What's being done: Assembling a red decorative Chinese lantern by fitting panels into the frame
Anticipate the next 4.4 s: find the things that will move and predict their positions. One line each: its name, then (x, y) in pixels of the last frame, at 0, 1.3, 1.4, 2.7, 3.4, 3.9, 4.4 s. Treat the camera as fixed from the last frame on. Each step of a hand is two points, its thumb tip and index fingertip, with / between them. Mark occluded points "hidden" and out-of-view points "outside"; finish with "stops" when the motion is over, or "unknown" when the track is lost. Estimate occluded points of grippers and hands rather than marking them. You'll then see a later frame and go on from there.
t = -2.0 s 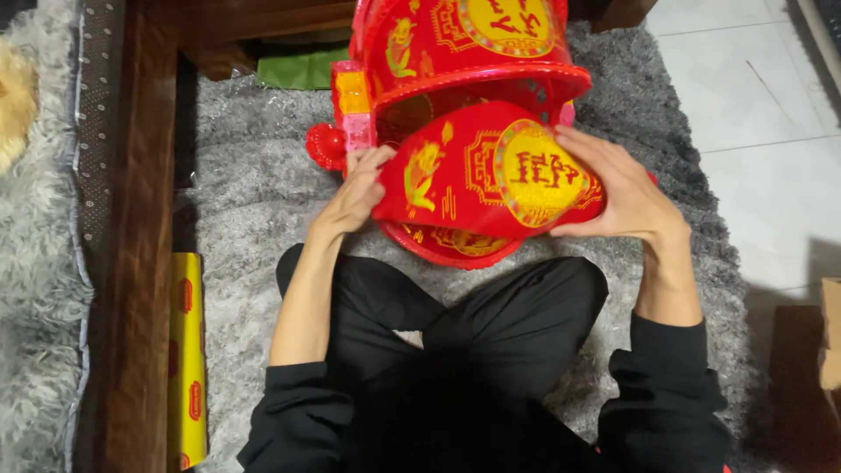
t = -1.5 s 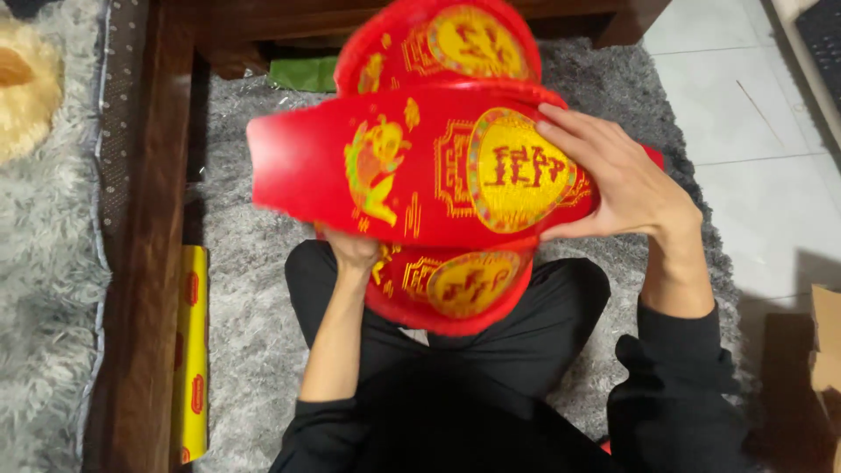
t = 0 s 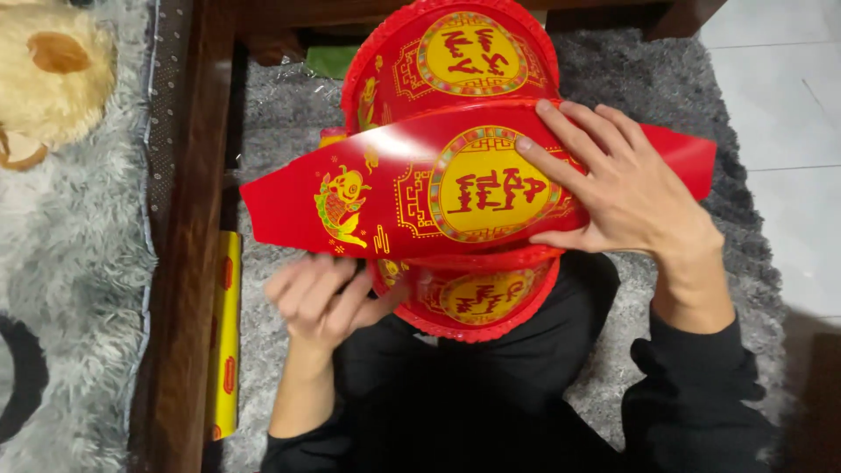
red tapered lantern panel with gold medallion: (480, 184) (459, 137) (458, 146) (479, 184) (487, 196) (481, 220) (467, 214)
partly assembled red lantern: (453, 171) (451, 163) (452, 168) (469, 180) (459, 191) (455, 196) (452, 191)
left hand: (402, 276)/(366, 266) (393, 236)/(395, 155) (381, 212)/(377, 148) (465, 290)/(456, 275) (459, 306)/(434, 282) (432, 322)/(414, 287) (320, 251)/(311, 221)
right hand: (534, 234)/(519, 137) (562, 175)/(562, 135) (562, 173)/(569, 133) (620, 144)/(619, 138) (594, 158)/(585, 154) (593, 173)/(586, 168) (582, 179)/(577, 168)

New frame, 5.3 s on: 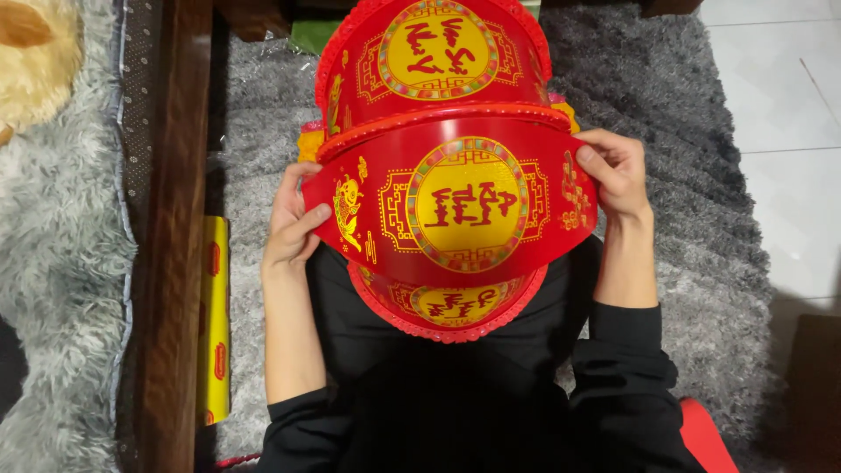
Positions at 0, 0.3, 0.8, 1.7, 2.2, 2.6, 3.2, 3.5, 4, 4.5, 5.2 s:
red tapered lantern panel with gold medallion: (463, 204) (464, 208) (463, 207) (464, 197) (463, 194) (460, 199) (466, 191) (470, 177) (470, 167) (465, 165) (452, 154)
left hand: (330, 210)/(313, 172) (335, 215)/(320, 177) (329, 219)/(315, 181) (340, 202)/(322, 185) (340, 203)/(343, 193) (322, 208)/(331, 196) (333, 213)/(334, 195) (337, 216)/(333, 193) (339, 217)/(336, 197) (341, 206)/(325, 203) (328, 201)/(318, 209)
right hand: (582, 151)/(572, 143) (580, 151)/(569, 145) (590, 151)/(578, 145) (581, 148)/(572, 141) (584, 138)/(575, 143) (633, 245)/(572, 195) (565, 252)/(577, 168) (572, 234)/(570, 199) (566, 218)/(592, 186) (570, 216)/(593, 170) (589, 199)/(583, 167)

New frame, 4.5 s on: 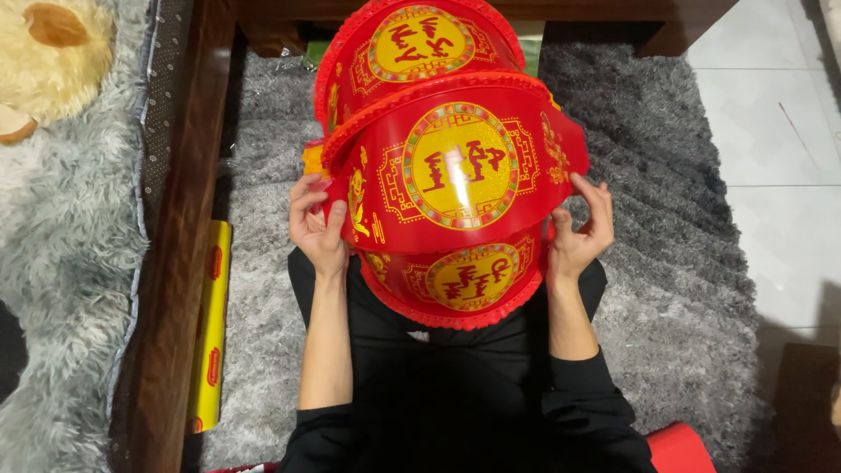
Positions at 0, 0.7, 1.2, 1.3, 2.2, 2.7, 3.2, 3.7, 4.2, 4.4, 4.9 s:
red tapered lantern panel with gold medallion: (456, 164) (445, 155) (444, 160) (444, 158) (456, 142) (463, 126) (468, 127) (469, 123) (473, 114) (479, 114) (464, 143)
partly assembled red lantern: (436, 163) (431, 159) (427, 161) (427, 160) (437, 152) (446, 145) (452, 146) (451, 145) (459, 139) (460, 139) (454, 152)
left hand: (341, 200)/(326, 197) (329, 196)/(319, 203) (325, 190)/(323, 197) (319, 189)/(317, 187) (389, 220)/(373, 161) (390, 195)/(418, 190) (413, 201)/(426, 190) (415, 184)/(415, 168) (416, 170)/(420, 157) (421, 169)/(422, 155) (413, 210)/(409, 193)
right hand: (551, 210)/(572, 173) (569, 198)/(565, 171) (552, 188)/(561, 160) (551, 186)/(562, 157) (559, 190)/(568, 165) (562, 188)/(573, 169) (564, 193)/(575, 173) (560, 196)/(571, 176) (560, 195)/(572, 176) (563, 195)/(575, 177) (560, 209)/(573, 185)

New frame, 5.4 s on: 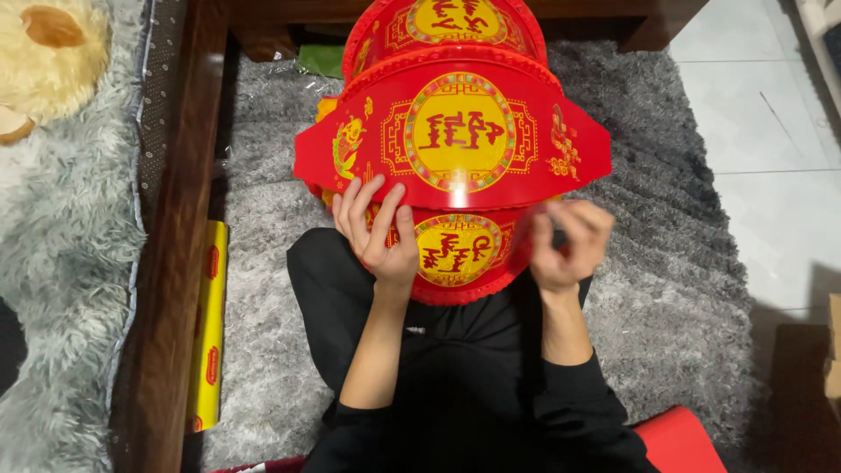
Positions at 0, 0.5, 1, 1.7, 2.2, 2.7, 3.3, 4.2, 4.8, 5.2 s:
left hand: (409, 202)/(403, 185) (410, 212)/(399, 191) (431, 222)/(416, 203) (455, 227)/(458, 211) (463, 231)/(460, 211) (462, 229)/(455, 208) (463, 231)/(461, 214) (463, 224)/(453, 218) (461, 226)/(451, 220) (460, 225)/(452, 228)
right hand: (532, 211)/(552, 201) (482, 217)/(480, 212) (486, 221)/(480, 212) (489, 218)/(485, 211) (487, 219)/(484, 209) (487, 211)/(482, 208) (471, 206)/(469, 150) (460, 211)/(465, 177) (462, 213)/(465, 186) (462, 216)/(467, 190)

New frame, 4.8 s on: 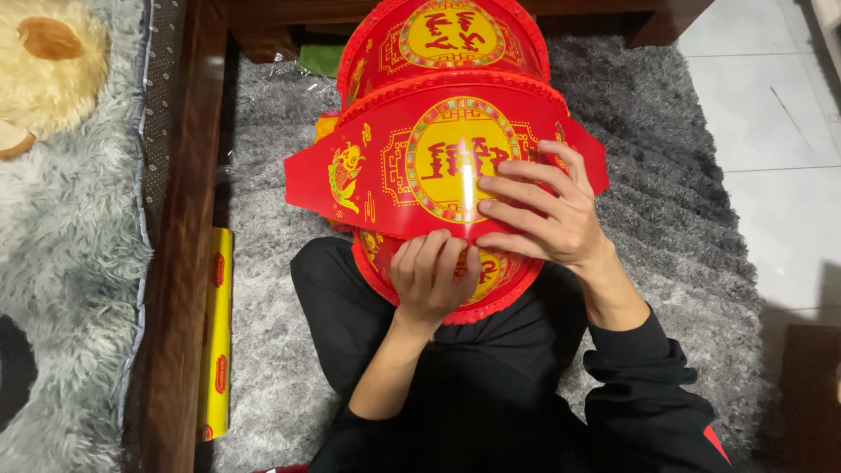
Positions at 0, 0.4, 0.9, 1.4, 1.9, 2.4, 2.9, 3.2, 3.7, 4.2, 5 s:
right hand: (475, 233)/(478, 206) (476, 236)/(481, 210) (478, 224)/(482, 212) (484, 229)/(481, 214) (483, 230)/(480, 216) (485, 230)/(481, 214) (498, 234)/(483, 215) stops

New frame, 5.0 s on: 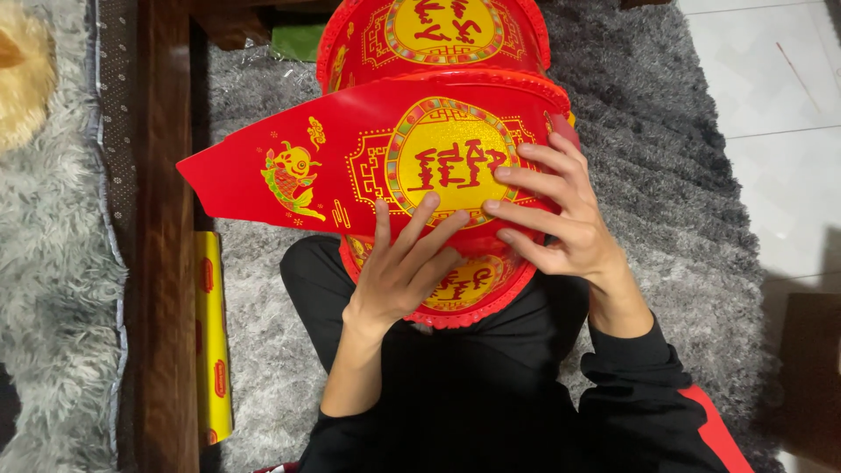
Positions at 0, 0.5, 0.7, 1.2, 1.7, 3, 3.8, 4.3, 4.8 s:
red tapered lantern panel with gold medallion: (440, 162) (443, 160) (443, 158) (443, 158) (442, 159) (446, 163) (445, 163) (437, 172) (423, 169)
partly assembled red lantern: (438, 154) (438, 153) (437, 151) (438, 152) (437, 152) (438, 155) (438, 154) (436, 160) (442, 172)
left hand: (464, 257)/(455, 249) (464, 258)/(457, 249) (465, 259)/(457, 248) (465, 258)/(458, 250) (462, 259)/(459, 249) (462, 275)/(463, 251) (454, 267)/(458, 247) (458, 270)/(457, 253) (419, 255)/(395, 226)
right hand: (496, 230)/(484, 208) (496, 225)/(485, 203) (496, 224)/(486, 202) (497, 222)/(486, 201) (492, 220)/(485, 195) (486, 237)/(496, 174) (485, 238)/(498, 174) (491, 233)/(499, 174) (551, 170)/(576, 143)

